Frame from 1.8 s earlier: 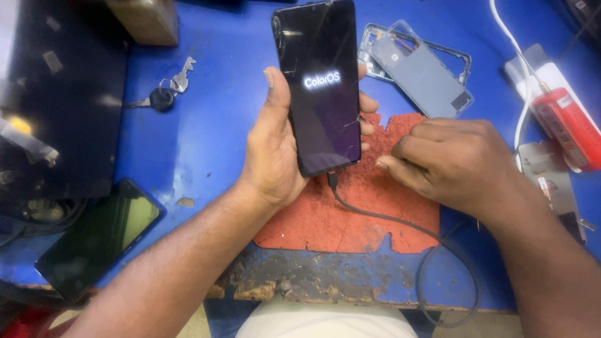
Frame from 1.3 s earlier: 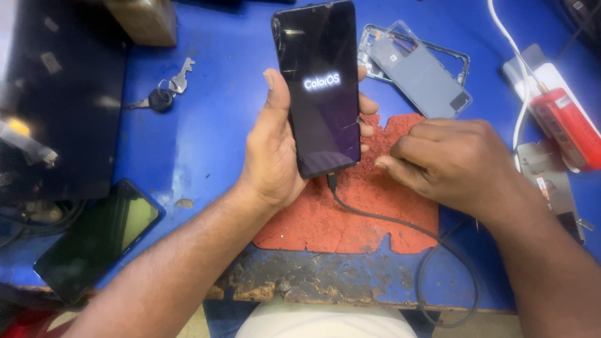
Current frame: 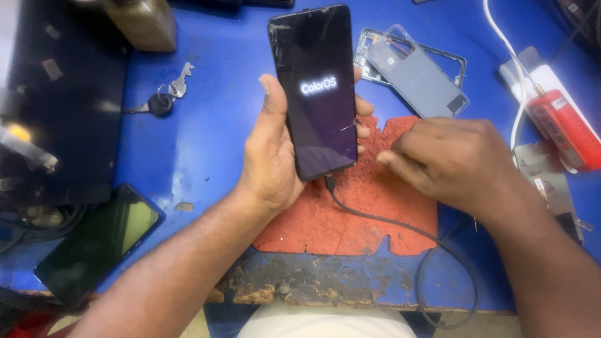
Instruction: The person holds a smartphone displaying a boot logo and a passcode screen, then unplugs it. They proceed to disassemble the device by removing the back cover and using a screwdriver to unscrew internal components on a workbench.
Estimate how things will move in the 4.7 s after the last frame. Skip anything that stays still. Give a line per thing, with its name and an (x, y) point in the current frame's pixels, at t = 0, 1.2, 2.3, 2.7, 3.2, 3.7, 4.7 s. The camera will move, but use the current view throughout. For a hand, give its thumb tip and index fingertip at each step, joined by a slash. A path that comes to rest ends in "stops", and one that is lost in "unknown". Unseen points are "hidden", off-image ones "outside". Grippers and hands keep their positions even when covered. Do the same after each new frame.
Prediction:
right hand: (382, 157)/(410, 156) (403, 146)/(387, 130) (392, 144)/(389, 131) (382, 130)/(386, 124) (377, 130)/(389, 128) (380, 127)/(390, 122) (413, 114)/(414, 111)

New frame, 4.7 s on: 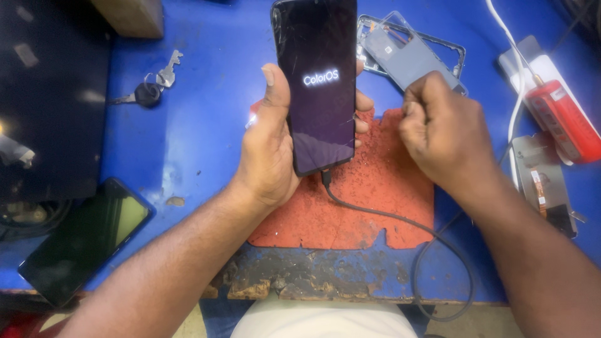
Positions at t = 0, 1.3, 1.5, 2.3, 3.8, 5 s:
right hand: (414, 104)/(415, 101) (402, 138)/(384, 124) (399, 137)/(383, 123) (413, 110)/(401, 106) (414, 165)/(398, 161) (419, 163)/(409, 158)

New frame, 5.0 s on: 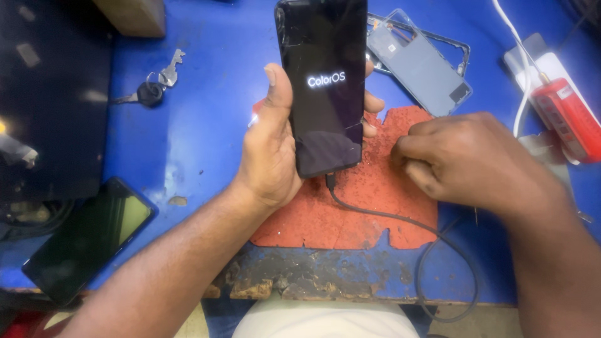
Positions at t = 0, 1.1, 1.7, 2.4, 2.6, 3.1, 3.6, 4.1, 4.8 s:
black smartphone with cracked lit screen: (326, 86) (328, 89) (326, 89) (326, 88) (327, 87) (332, 96) (331, 98) (336, 99) (336, 100)
left hand: (262, 61)/(355, 65) (266, 67)/(354, 62) (259, 69)/(359, 56) (259, 66)/(360, 65) (260, 66)/(361, 68) (272, 71)/(368, 76) (272, 72)/(366, 76) (274, 69)/(372, 75) (274, 69)/(373, 74)
right hand: (420, 163)/(410, 158) (412, 163)/(399, 155) (415, 163)/(400, 158) (415, 161)/(399, 157) (416, 160)/(400, 156) (406, 157)/(399, 156) stops

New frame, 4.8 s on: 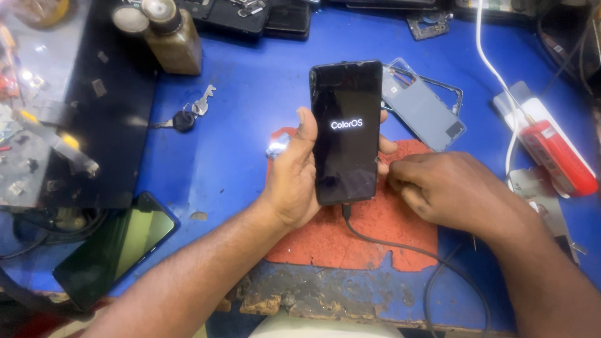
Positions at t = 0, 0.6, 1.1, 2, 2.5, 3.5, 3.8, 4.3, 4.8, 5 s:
black smartphone with cracked lit screen: (347, 131) (348, 131) (351, 134) (351, 134) (366, 146) (362, 188) stops
left hand: (298, 106)/(377, 112) (300, 106)/(376, 113) (306, 107)/(379, 116) (306, 105)/(379, 118) (330, 117)/(387, 138) (298, 83)/(313, 71) (314, 96)/(322, 85) (318, 98)/(324, 88) (305, 83)/(312, 74) (301, 68)/(312, 62)
right hand: (406, 187)/(399, 181) (408, 187)/(400, 182) (406, 186)/(398, 179) (403, 182)/(390, 175) (389, 173)/(364, 146) (382, 206)/(372, 134) (383, 210)/(378, 131) (375, 210)/(380, 129) (377, 217)/(381, 132) (376, 217)/(368, 134)

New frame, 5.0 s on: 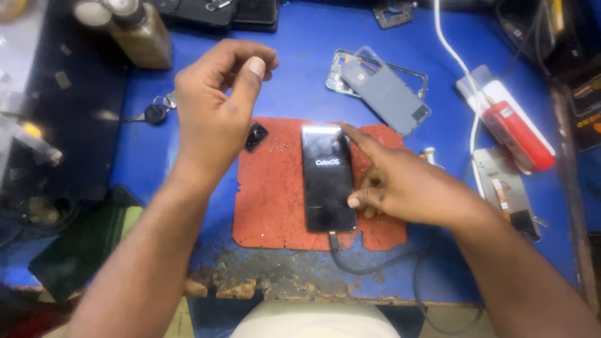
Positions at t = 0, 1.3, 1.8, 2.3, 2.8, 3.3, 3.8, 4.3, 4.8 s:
left hand: (261, 58)/(273, 52) (295, 116)/(293, 109) (286, 121)/(289, 110) (271, 107)/(255, 98) (279, 161)/(271, 122) (290, 147)/(273, 116) (296, 170)/(281, 124) (286, 146)/(270, 120) (292, 152)/(277, 122)
right hand: (347, 203)/(338, 123) (378, 168)/(375, 156) stops

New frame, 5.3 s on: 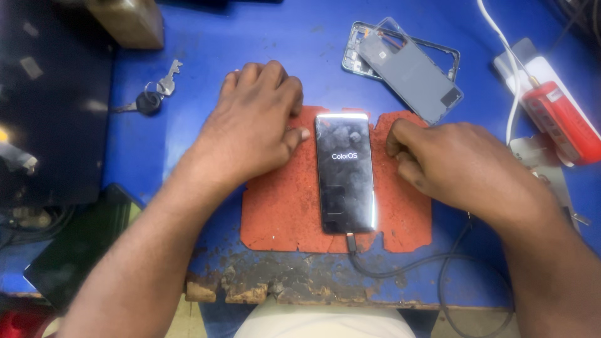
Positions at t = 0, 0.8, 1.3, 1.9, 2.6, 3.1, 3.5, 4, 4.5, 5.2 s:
left hand: (305, 136)/(291, 109) (265, 97)/(272, 90) (295, 128)/(305, 122) (290, 142)/(302, 133) (293, 190)/(316, 181) (284, 186)/(302, 182) (284, 184)/(290, 184) (293, 189)/(315, 180) (290, 191)/(317, 183) (292, 188)/(291, 189)
right hand: (401, 162)/(401, 148) (398, 161)/(397, 147) (396, 158)/(392, 150) (375, 194)/(351, 181) (372, 194)/(349, 175) (377, 229)/(347, 210) (375, 188)/(345, 164) (372, 178)/(353, 163) (377, 190)/(359, 178) (385, 196)/(367, 183)

